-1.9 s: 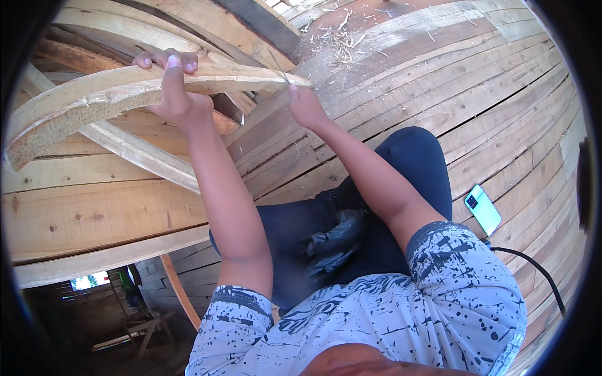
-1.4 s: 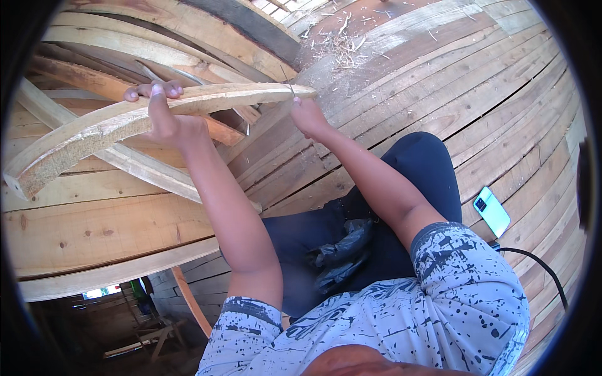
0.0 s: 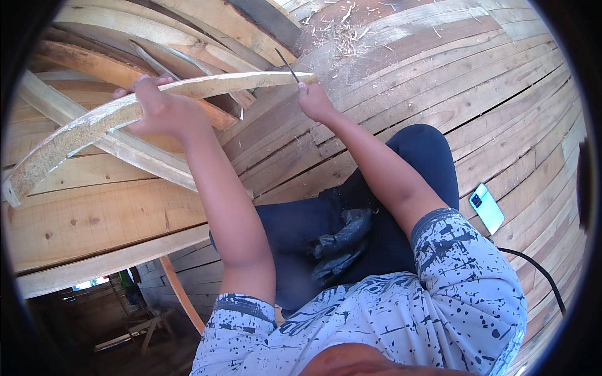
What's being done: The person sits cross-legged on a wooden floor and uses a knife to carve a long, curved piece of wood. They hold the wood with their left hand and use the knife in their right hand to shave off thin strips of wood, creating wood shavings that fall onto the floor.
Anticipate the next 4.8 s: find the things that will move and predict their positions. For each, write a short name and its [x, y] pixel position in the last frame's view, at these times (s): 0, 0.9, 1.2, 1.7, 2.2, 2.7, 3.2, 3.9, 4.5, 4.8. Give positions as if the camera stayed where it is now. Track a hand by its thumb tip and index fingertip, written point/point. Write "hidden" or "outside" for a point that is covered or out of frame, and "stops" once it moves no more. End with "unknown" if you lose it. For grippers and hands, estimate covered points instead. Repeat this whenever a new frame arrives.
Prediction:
long curved piece of wood: [141, 103] [151, 99] [155, 100] [152, 105] [153, 87] [157, 83] [154, 78] [154, 94] [159, 97] [159, 98]
carving knife: [293, 75] [296, 77] [296, 78] [270, 79] [288, 79] [290, 77] [297, 75] [276, 78] [285, 78] [301, 78]
left hand: [146, 81]/[121, 95] [148, 80]/[118, 95] [146, 84]/[117, 98] [145, 85]/[121, 95] [156, 71]/[129, 71] [152, 72]/[126, 75] [152, 63]/[126, 67] [146, 79]/[122, 87] [139, 88]/[121, 98] [141, 88]/[119, 98]
right hand: [295, 82]/[297, 94] [292, 78]/[294, 91] [293, 82]/[298, 93] [284, 79]/[287, 92] [289, 80]/[291, 92] [291, 83]/[293, 94] [294, 78]/[296, 91] [289, 81]/[291, 91] [287, 81]/[288, 92] [297, 81]/[300, 92]

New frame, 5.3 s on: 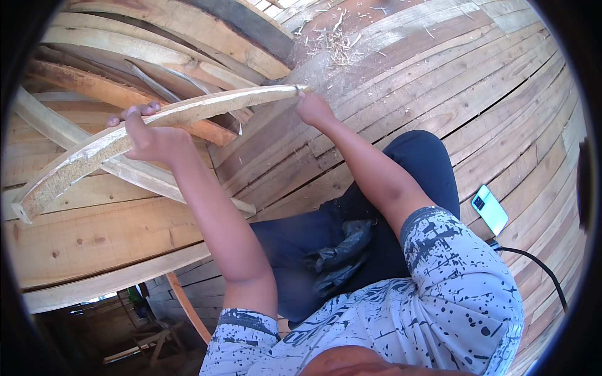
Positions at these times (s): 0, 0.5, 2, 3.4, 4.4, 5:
long curved piece of wood: [150, 122] [155, 118] [148, 122] [135, 113] [131, 135] [143, 134]
carving knife: [297, 89] [293, 90] [265, 94] [284, 86] [285, 83] [245, 87]
left hand: [140, 111]/[118, 122] [134, 109]/[117, 119] [132, 106]/[114, 117] [143, 83]/[122, 99] [102, 127]/[111, 124] [91, 140]/[108, 126]
right hand: [295, 94]/[298, 103] [295, 91]/[298, 104] [272, 92]/[276, 104] [282, 92]/[288, 93] [282, 90]/[287, 102] [265, 93]/[272, 106]

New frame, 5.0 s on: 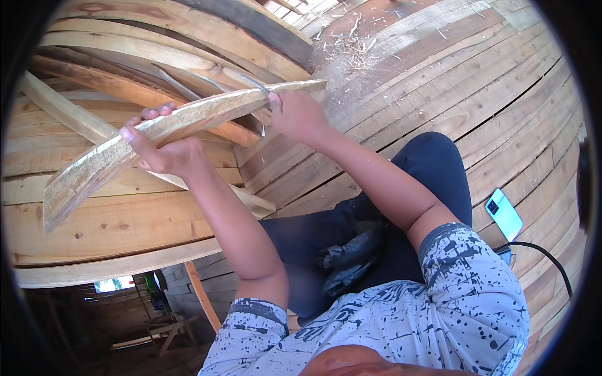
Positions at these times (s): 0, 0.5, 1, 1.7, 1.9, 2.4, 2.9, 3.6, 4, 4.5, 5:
long curved piece of wood: [167, 129] [172, 124] [175, 121] [175, 126] [179, 122] [175, 134] [177, 122] [175, 132] [179, 123] stops
carving knife: [263, 89] [312, 85] [303, 85] [314, 88] [310, 84] [281, 93] [306, 85] [277, 92] [309, 83] [330, 85] [275, 93]
left hand: [121, 132]/[136, 121] [111, 150]/[137, 123] [110, 148]/[135, 123] [111, 158]/[137, 125] [113, 159]/[138, 127] [112, 167]/[136, 134] [109, 146]/[134, 126] [110, 156]/[134, 134] [110, 151]/[135, 131] [108, 148]/[135, 124] [114, 142]/[135, 132]
right hand: [282, 95]/[289, 108] [306, 88]/[310, 102] [300, 88]/[305, 103] [311, 89]/[314, 104] [307, 87]/[312, 100] [297, 91]/[302, 104] [304, 87]/[309, 103] [293, 90]/[299, 104] [301, 87]/[305, 101] [315, 92]/[319, 99] [283, 95]/[290, 106]

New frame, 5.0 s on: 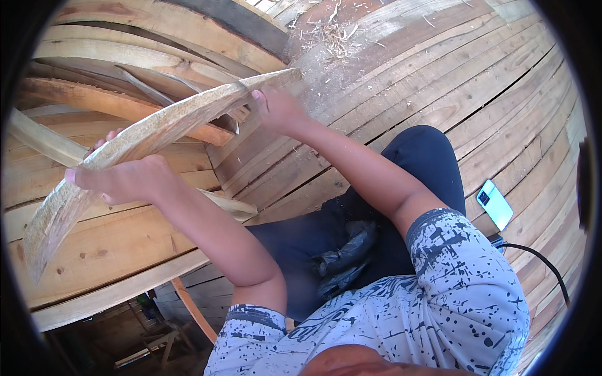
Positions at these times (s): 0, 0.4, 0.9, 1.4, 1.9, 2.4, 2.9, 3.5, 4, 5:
long curved piece of wood: [143, 137] [131, 147] [136, 145] [135, 140] [133, 144] [134, 145] [125, 145] [121, 151] [122, 142] [109, 138]
carving knife: [247, 89] [281, 77] [275, 83] [244, 98] [242, 98] [238, 99] [254, 91] [250, 94] [269, 86] [262, 101]
left hand: [71, 175]/[93, 155] [82, 164]/[92, 147] [109, 149]/[100, 151] [104, 147]/[98, 150] [106, 147]/[99, 151] [106, 150]/[100, 153] [107, 144]/[101, 146] [109, 144]/[102, 148] [107, 137]/[100, 142] [88, 131]/[83, 133]
right hand: [256, 92]/[264, 102] [281, 83]/[287, 97] [270, 90]/[275, 103] [248, 103]/[254, 113] [259, 100]/[266, 111] [259, 99]/[267, 111] [263, 95]/[272, 108] [263, 97]/[270, 109] [273, 91]/[280, 103] [268, 108]/[274, 117]

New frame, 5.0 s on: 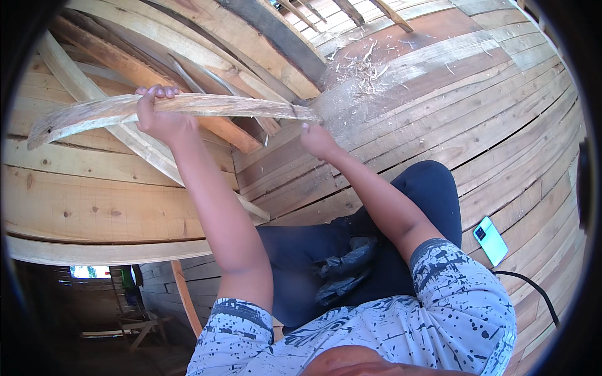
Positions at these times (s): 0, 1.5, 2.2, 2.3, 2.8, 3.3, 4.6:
long curved piece of wood: [169, 105] [173, 121] [180, 133] [178, 139] [182, 141] [178, 142] [186, 128]
carving knife: [298, 118] [288, 112] [322, 117] [291, 120] [282, 121] [273, 128] [285, 120]
left hand: [153, 92]/[147, 92] [151, 122]/[144, 114] [156, 141]/[146, 129] [153, 147]/[145, 135] [152, 139]/[143, 139] [143, 138]/[139, 140] [184, 118]/[165, 123]
right hand: [302, 124]/[305, 134] [292, 115]/[296, 125] [316, 119]/[320, 131] [296, 119]/[300, 131] [284, 126]/[288, 137] [287, 129]/[292, 141] [292, 126]/[298, 136]

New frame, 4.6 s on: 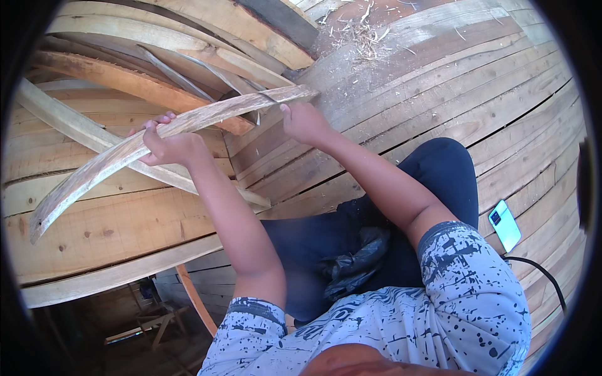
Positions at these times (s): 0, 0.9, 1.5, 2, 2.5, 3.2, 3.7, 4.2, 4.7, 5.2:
carving knife: [274, 101] [278, 100] [298, 98] [291, 98] [287, 99] [282, 98] [273, 98] [268, 98] [273, 97] [310, 94]
left hand: [152, 123]/[134, 132] [149, 114]/[132, 120] [148, 117]/[134, 125] [152, 122]/[135, 129] [156, 116]/[135, 121] [158, 112]/[134, 115] [157, 118]/[133, 117] [161, 121]/[136, 123] [157, 118]/[134, 121] [162, 111]/[135, 114]
right hand: [282, 107]/[290, 117] [287, 107]/[296, 119] [297, 110]/[304, 118] [296, 105]/[302, 116] [291, 105]/[298, 118] [296, 104]/[302, 116] [288, 101]/[294, 114] [283, 105]/[290, 118] [290, 103]/[295, 115] [303, 100]/[309, 113]

